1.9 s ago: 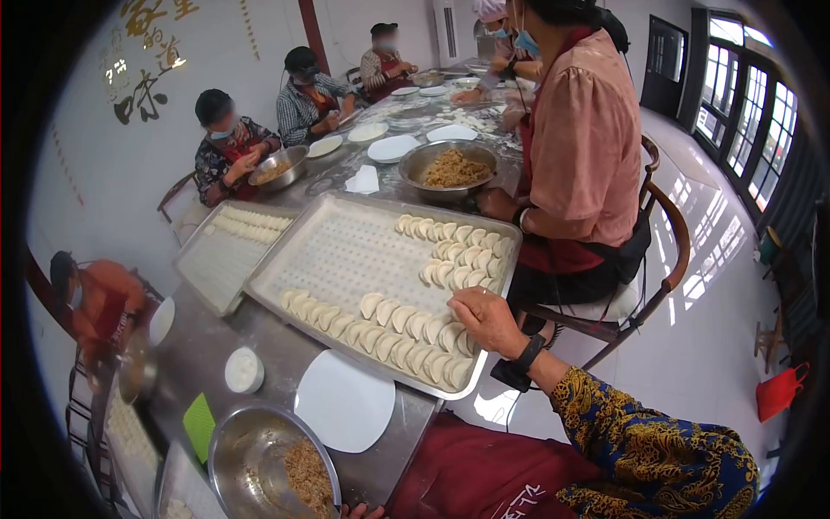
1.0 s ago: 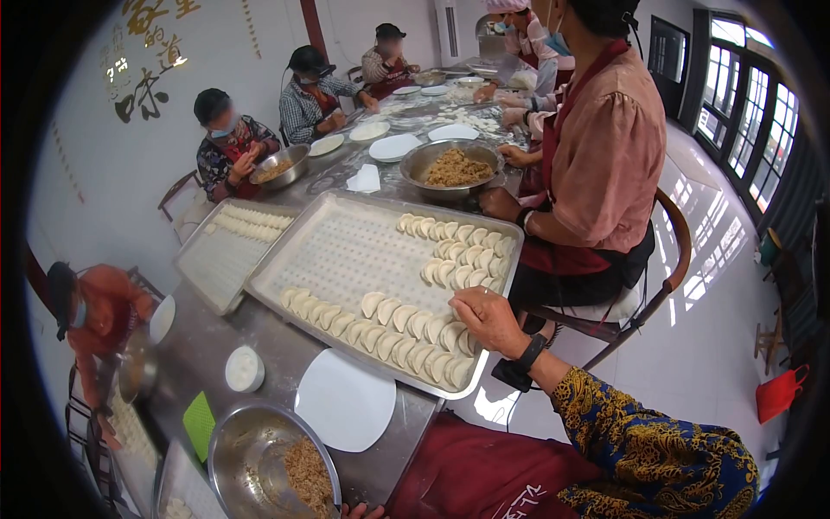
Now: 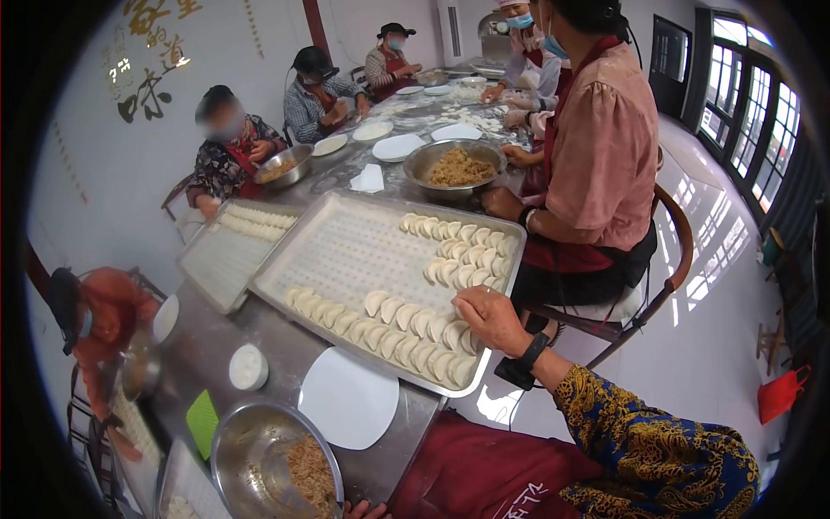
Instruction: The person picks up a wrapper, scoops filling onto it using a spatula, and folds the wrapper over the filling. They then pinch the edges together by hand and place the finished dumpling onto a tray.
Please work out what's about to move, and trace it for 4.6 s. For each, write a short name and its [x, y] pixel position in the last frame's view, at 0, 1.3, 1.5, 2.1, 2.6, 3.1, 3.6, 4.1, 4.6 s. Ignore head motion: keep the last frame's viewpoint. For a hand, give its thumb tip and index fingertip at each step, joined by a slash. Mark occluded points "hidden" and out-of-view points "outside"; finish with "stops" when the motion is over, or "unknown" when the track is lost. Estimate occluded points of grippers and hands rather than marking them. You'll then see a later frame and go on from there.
left hand: [345, 518]/[348, 503] outside/[346, 506] [350, 517]/[348, 506] [356, 506]/[359, 493] stops
right hand: [461, 303]/[463, 303] [454, 298]/[455, 275] [455, 297]/[457, 276] [456, 299]/[456, 278] [447, 342]/[419, 318] unknown

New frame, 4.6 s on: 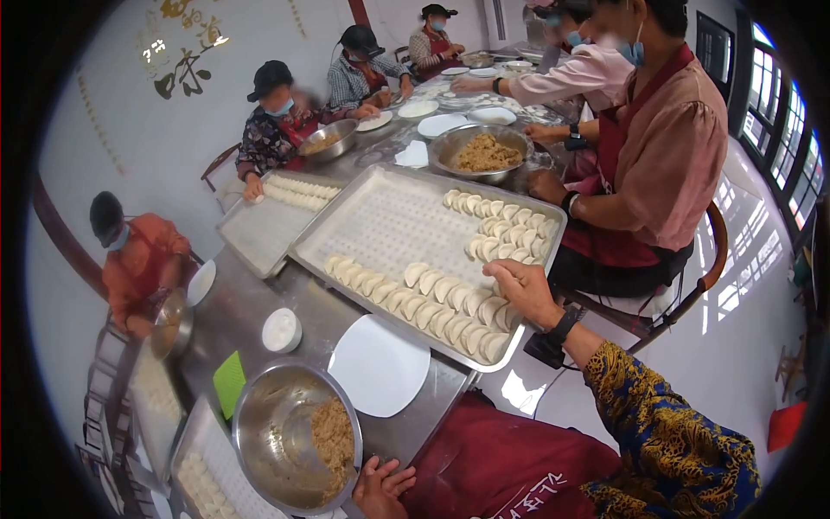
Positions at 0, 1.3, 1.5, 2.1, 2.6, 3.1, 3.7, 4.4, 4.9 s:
right hand: [494, 273]/[489, 272] [492, 278]/[498, 289] stops

